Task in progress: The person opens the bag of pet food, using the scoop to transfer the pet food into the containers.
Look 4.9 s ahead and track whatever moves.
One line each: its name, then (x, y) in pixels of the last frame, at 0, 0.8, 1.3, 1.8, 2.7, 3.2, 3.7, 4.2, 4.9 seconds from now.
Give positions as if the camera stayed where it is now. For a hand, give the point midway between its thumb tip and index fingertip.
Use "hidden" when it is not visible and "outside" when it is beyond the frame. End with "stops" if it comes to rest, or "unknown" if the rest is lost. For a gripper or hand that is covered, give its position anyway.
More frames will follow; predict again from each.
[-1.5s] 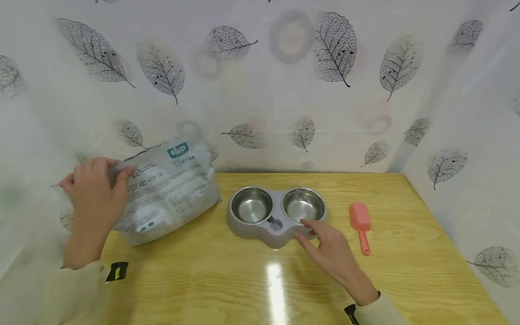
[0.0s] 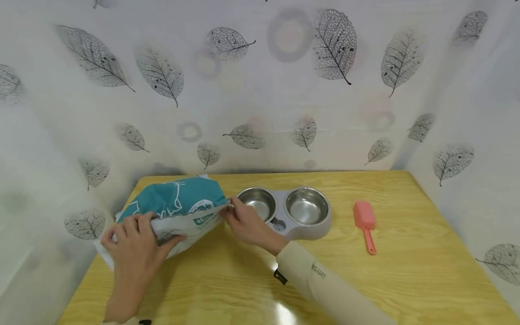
left hand: (164, 226) (164, 220) (177, 241) (181, 245) (190, 248) (190, 245) (191, 245) (190, 242) (193, 247)
right hand: (220, 209) (215, 209) (210, 218) (206, 223) (210, 229) (211, 233) (214, 237) (220, 241) (224, 234)

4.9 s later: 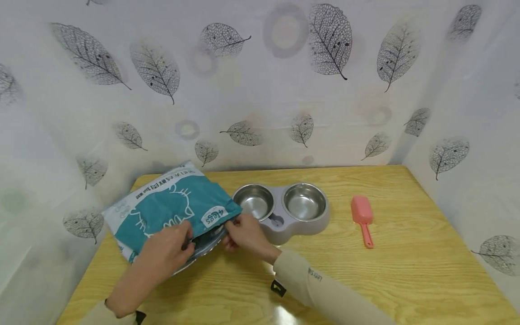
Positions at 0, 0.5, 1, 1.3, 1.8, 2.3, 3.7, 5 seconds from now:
pink plastic scoop: (362, 216) (362, 216) (362, 216) (362, 216) (362, 216) (362, 216) (363, 208) (231, 238)
left hand: (191, 244) (179, 223) (180, 214) (171, 200) (168, 198) (169, 196) stops
right hand: (223, 230) (227, 240) (230, 241) (231, 239) (231, 232) (264, 223) (371, 220) (242, 245)

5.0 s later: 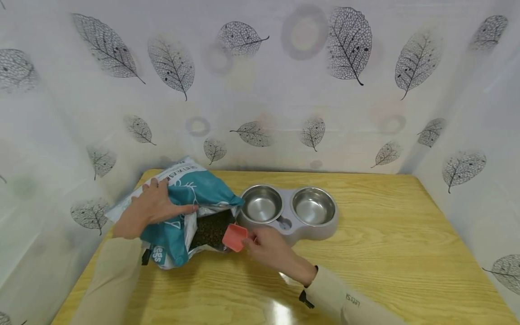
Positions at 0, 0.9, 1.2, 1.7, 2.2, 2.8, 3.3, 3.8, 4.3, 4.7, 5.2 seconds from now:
pink plastic scoop: (237, 238) (228, 237) (230, 238) (230, 238) (240, 222) (274, 198) (273, 200) (269, 200) (270, 197) (247, 232) (228, 228)
right hand: (248, 247) (232, 243) (236, 244) (241, 246) (253, 232) (282, 207) (278, 209) (281, 210) (278, 207) (259, 236) (239, 237)

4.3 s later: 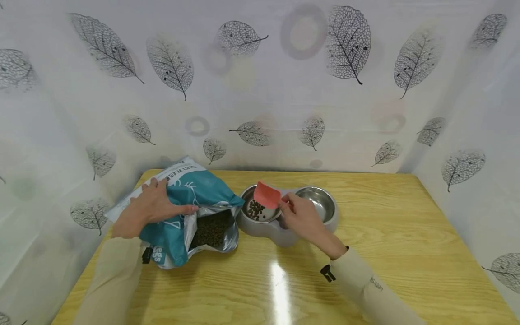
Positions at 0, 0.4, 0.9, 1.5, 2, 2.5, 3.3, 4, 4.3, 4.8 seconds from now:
pink plastic scoop: (270, 197) (247, 231) (227, 227) (227, 233) (225, 238) (227, 234) (235, 223) (267, 201) (275, 200) (274, 199)
right hand: (278, 207) (259, 236) (239, 236) (235, 241) (235, 244) (239, 243) (249, 233) (276, 209) (283, 208) (280, 205)

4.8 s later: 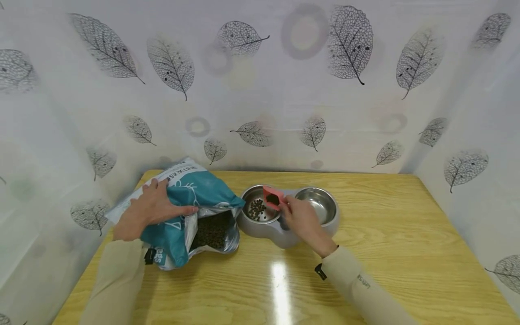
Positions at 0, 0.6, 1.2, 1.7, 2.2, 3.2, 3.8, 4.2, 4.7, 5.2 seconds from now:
pink plastic scoop: (275, 200) (271, 200) (269, 206) (240, 240) (230, 240) (227, 235) (234, 220) (248, 211) (273, 203) (275, 199)
right hand: (281, 206) (283, 212) (279, 214) (253, 245) (240, 245) (242, 245) (252, 235) (263, 225) (283, 215) (282, 214)

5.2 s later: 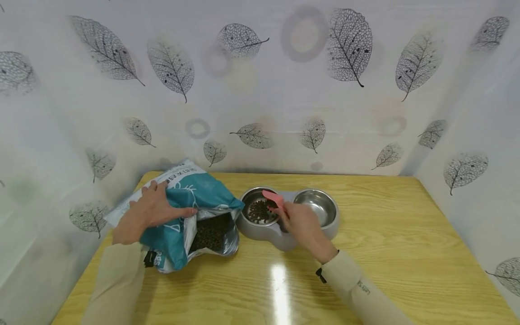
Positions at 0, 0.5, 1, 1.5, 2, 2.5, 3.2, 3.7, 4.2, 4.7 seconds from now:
pink plastic scoop: (275, 201) (274, 200) (248, 229) (236, 243) (231, 244) (224, 243) (225, 236) (230, 234) (239, 223) (268, 203)
right hand: (282, 216) (281, 215) (262, 237) (246, 254) (241, 251) (233, 247) (240, 245) (246, 245) (253, 238) (274, 219)

